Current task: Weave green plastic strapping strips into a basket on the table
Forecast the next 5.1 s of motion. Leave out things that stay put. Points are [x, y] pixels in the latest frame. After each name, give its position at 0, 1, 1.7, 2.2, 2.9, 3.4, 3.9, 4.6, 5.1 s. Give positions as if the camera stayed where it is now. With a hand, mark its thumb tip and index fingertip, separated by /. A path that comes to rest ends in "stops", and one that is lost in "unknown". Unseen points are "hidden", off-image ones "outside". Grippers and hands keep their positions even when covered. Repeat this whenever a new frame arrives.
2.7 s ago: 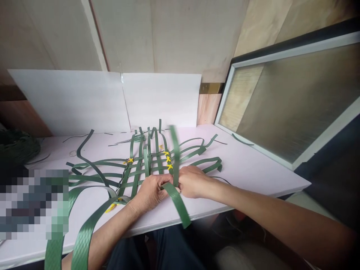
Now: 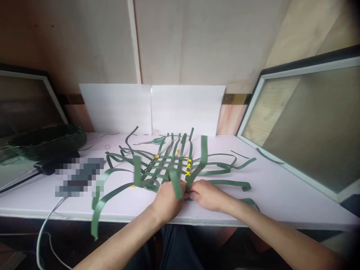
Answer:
long thin green strip: hidden [270, 198] [263, 208] [254, 192] [278, 138] [249, 143] [237, 132] [239, 122] [237, 129]
left hand: [184, 193]/[184, 196] [186, 198]/[185, 202] [187, 196]/[190, 199] [193, 199]/[192, 201] [190, 192]/[187, 202] [188, 192]/[186, 200] [186, 192]/[187, 199] [186, 193]/[186, 202] [186, 195]/[185, 204]
right hand: [192, 195]/[191, 201] [201, 187]/[201, 191] [203, 205]/[200, 207] [192, 179]/[188, 181] [216, 205]/[210, 207] [199, 186]/[202, 196] [203, 185]/[194, 184] unknown

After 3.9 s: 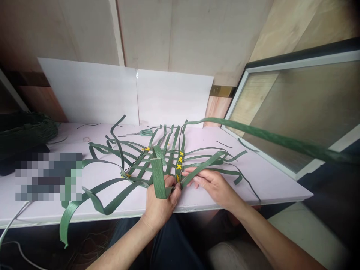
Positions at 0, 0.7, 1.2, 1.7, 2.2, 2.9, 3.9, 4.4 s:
long thin green strip: [225, 122] [227, 112] [225, 119] [234, 128] [186, 85] [248, 93] [168, 130] [166, 128]

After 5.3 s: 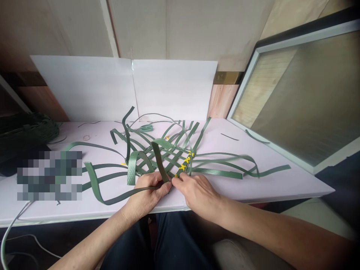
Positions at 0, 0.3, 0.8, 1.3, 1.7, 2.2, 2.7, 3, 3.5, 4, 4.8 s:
woven green strap basket base: [161, 157] [162, 158] [161, 162] [160, 162] [160, 162] [162, 161] [162, 160] [164, 161] [166, 160] [168, 159] [169, 159]
long thin green strip: [163, 116] [179, 128] [175, 125] [173, 124] [172, 124] [179, 125] [184, 126] [185, 127] [186, 133] [192, 135] [193, 135]
left hand: [172, 182]/[170, 186] [172, 181]/[172, 187] [151, 203]/[157, 191] [160, 199]/[164, 197] [161, 195]/[160, 199] [163, 207]/[169, 189] [162, 190]/[168, 187] [163, 188]/[163, 192] [158, 187]/[162, 192] [165, 184]/[166, 186] [165, 188]/[163, 194]
right hand: [188, 186]/[178, 187] [184, 187]/[174, 185] [183, 187]/[172, 185] [182, 187]/[173, 186] [182, 186]/[175, 187] [181, 188]/[173, 187] [181, 185]/[173, 187] [176, 187]/[172, 191] [174, 188]/[170, 189] [174, 183]/[171, 186] [172, 183]/[172, 186]

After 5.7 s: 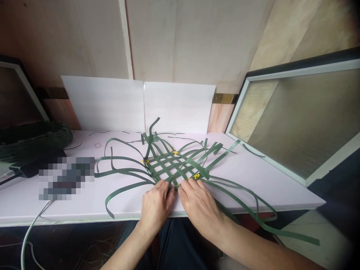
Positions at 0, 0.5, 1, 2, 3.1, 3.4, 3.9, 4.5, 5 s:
long thin green strip: [197, 143] [192, 145] [214, 137] [262, 120] [244, 182] [254, 159] [258, 197] [254, 171] hidden
right hand: [189, 194]/[184, 198] [185, 191]/[181, 196] [189, 182]/[186, 192] [264, 109]/[287, 120] [200, 185]/[201, 192] [192, 218]/[187, 208] [215, 212]/[206, 205] [197, 189]/[197, 193] [189, 181]/[185, 184]

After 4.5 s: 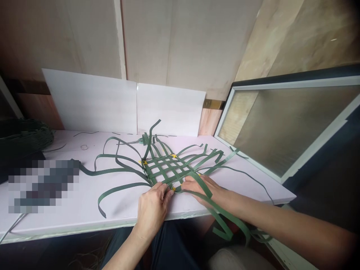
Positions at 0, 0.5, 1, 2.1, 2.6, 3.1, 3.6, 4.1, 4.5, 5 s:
woven green strap basket base: [169, 171] [168, 170] [166, 170] [170, 175] [171, 175] [170, 176] [170, 175] [170, 176] [171, 176] [173, 179]
long thin green strip: [242, 171] hidden hidden hidden hidden hidden hidden [189, 180] [202, 181] [213, 169]
right hand: [191, 190]/[191, 194] [183, 183]/[180, 185] [184, 187]/[184, 191] [174, 197]/[179, 201] [180, 198]/[176, 199] [177, 197]/[175, 198] [181, 184]/[182, 191] [191, 199]/[187, 203] [193, 200]/[185, 200] [215, 179]/[226, 177]

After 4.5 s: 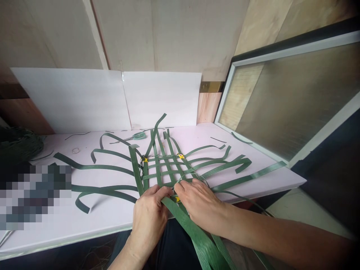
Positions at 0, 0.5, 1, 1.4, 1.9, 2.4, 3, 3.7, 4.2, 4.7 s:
woven green strap basket base: [166, 175] [167, 178] [167, 178] [166, 178] [166, 180] [168, 183] [165, 184] [165, 180] [165, 181] [168, 180]
long thin green strip: [200, 177] [211, 163] [197, 187] [232, 167] [231, 124] [152, 81] [149, 142] [155, 135] stops
left hand: [163, 197]/[172, 196] [168, 198]/[171, 202] [165, 198]/[171, 201] [167, 197]/[170, 201] [169, 198]/[172, 205] [168, 200]/[170, 210] [167, 199]/[168, 205] [164, 197]/[165, 206] [164, 198]/[163, 208] [168, 200]/[164, 212]
right hand: [191, 199]/[182, 200] [214, 174]/[226, 171] [199, 215]/[207, 228] [186, 191]/[185, 198] [199, 214]/[191, 219] [197, 234]/[182, 227] [186, 190]/[181, 191] [192, 194]/[194, 196] [197, 195]/[192, 194] [189, 180]/[191, 186]

